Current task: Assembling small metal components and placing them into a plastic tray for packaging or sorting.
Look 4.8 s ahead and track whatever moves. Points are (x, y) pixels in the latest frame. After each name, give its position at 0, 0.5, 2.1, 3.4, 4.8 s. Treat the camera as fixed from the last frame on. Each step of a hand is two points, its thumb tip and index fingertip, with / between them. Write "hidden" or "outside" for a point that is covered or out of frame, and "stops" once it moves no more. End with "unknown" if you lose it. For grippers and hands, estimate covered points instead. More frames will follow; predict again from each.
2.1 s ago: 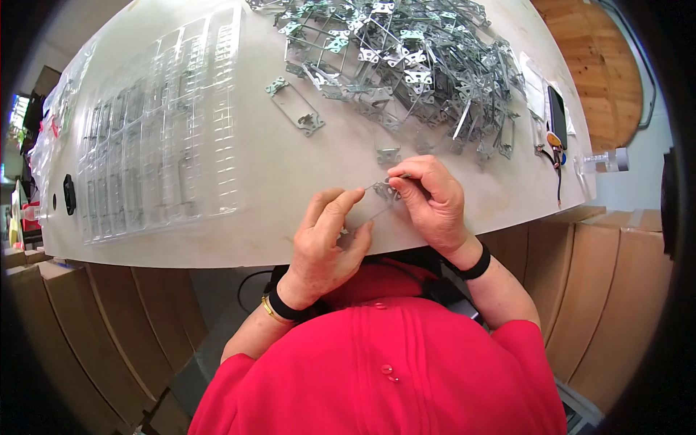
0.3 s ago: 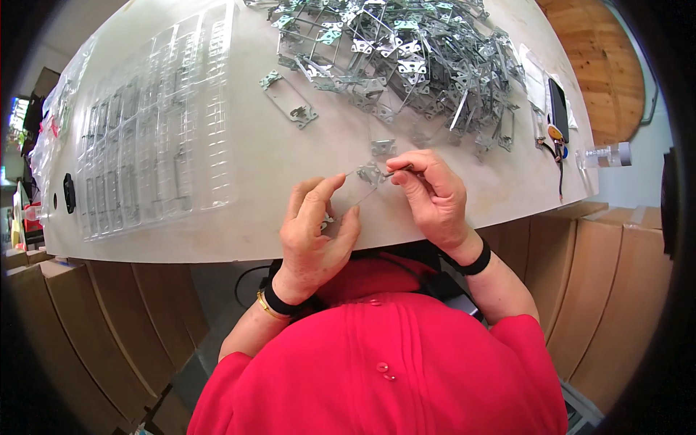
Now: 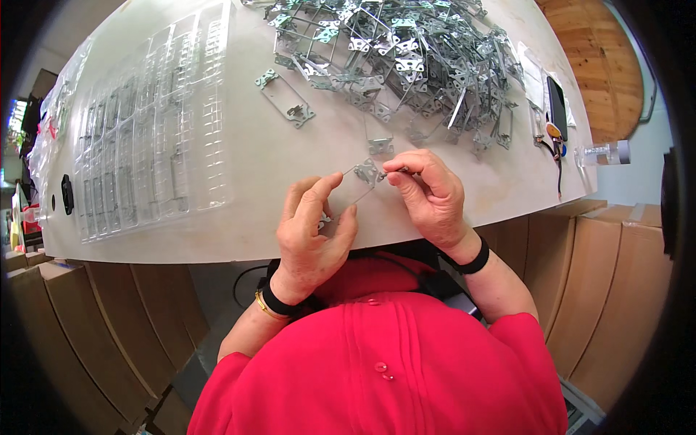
rectangular metal bracket: (350, 192) (350, 194) (353, 194) (365, 189) (326, 199)
left hand: (346, 208)/(339, 173) (347, 210)/(341, 174) (348, 211)/(343, 176) (360, 205)/(357, 171) (292, 222)/(289, 199)
right hand: (392, 175)/(390, 165) (386, 180)/(392, 172) (377, 184)/(393, 180) (389, 184)/(395, 176) (407, 166)/(408, 165)

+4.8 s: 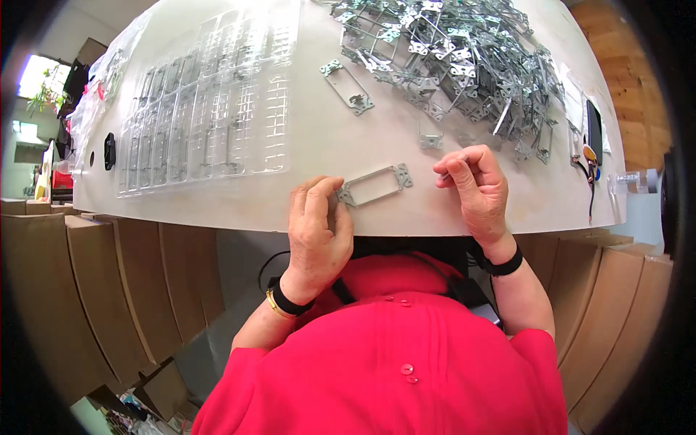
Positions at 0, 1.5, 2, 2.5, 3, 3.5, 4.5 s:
rectangular metal bracket: (373, 186) (394, 189) (391, 189) (186, 136) (182, 131) (194, 138) (195, 141)
left hand: (337, 204)/(338, 181) (371, 214)/(378, 199) (379, 227)/(382, 214) (198, 175)/(194, 168) (184, 162)/(182, 153) (190, 162)/(189, 149) (184, 165)/(182, 150)

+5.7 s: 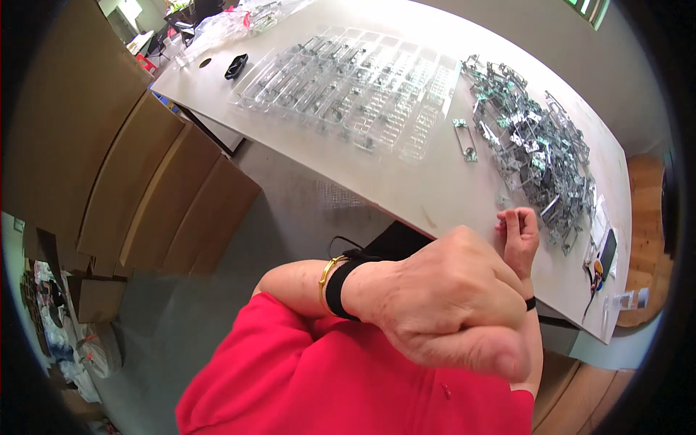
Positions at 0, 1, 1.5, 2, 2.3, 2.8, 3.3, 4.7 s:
rectangular metal bracket: (464, 140) (464, 140) (464, 140) (464, 140) (464, 140) (464, 140) (464, 140) (464, 208)
thin metal pin tool: hidden hidden hidden hidden hidden (513, 216) (495, 234) (485, 245)
left hand: (489, 391)/(464, 317) outside outside outside (456, 339)/(436, 311) (475, 208)/(446, 224) (461, 207)/(450, 208) (449, 238)/(458, 233)
right hand: (511, 211)/(508, 216) (518, 194)/(516, 200) (526, 189)/(524, 196) (528, 190)/(526, 198) (528, 195)/(523, 200) (521, 208)/(515, 211) (500, 229)/(497, 227) (485, 246)/(486, 241)

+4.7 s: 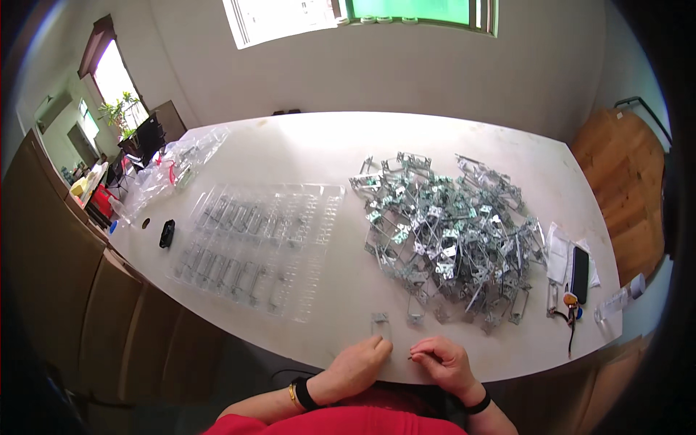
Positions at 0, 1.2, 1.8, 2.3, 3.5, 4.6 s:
rectangular metal bracket: (381, 333) (373, 329) (367, 332) (375, 341) (394, 347) (395, 348)
thin metal pin tool: (414, 357) (414, 355) (419, 347) hidden (432, 341) (429, 340)
left hand: (378, 359)/(385, 352) (362, 344)/(359, 320) (360, 342)/(353, 325) (363, 351)/(359, 332) (375, 358)/(381, 336) (376, 361)/(383, 338)
right hand: (414, 358)/(414, 353) (414, 356)/(413, 351) (424, 347)/(417, 343) (444, 336)/(437, 330) (433, 344)/(435, 337) (425, 342)/(430, 338)

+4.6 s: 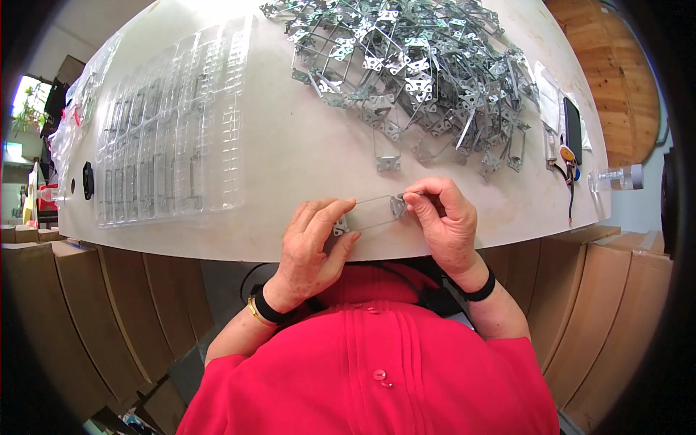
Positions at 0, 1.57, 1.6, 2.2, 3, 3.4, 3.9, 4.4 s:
right hand: (409, 198)/(414, 191) (404, 199)/(410, 192) (404, 200)/(410, 193) (408, 200)/(413, 194) (409, 198)/(416, 193) (426, 193)/(420, 182) (421, 197)/(421, 180) (412, 199)/(414, 192)

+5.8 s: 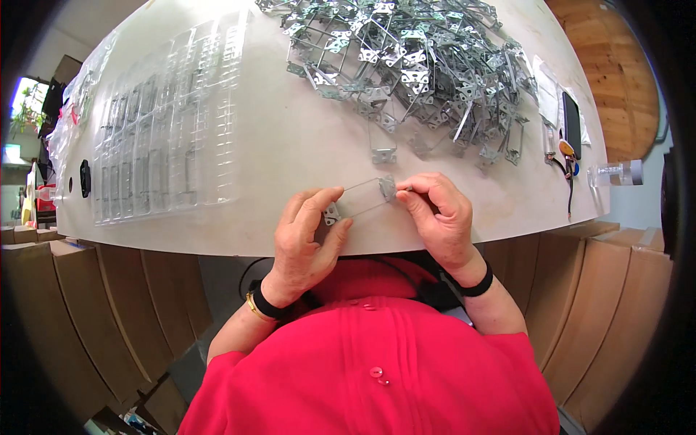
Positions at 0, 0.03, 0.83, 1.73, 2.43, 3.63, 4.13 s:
left hand: (344, 222)/(339, 190) (344, 222)/(340, 190) (344, 222)/(340, 190) (343, 221)/(339, 190) (342, 223)/(339, 190) (335, 217)/(342, 184) (324, 205)/(322, 173)
right hand: (401, 195)/(406, 187) (401, 195)/(406, 187) (399, 194)/(405, 187) (407, 192)/(409, 184) (401, 194)/(411, 189) (391, 204)/(403, 200) (383, 216)/(395, 212)

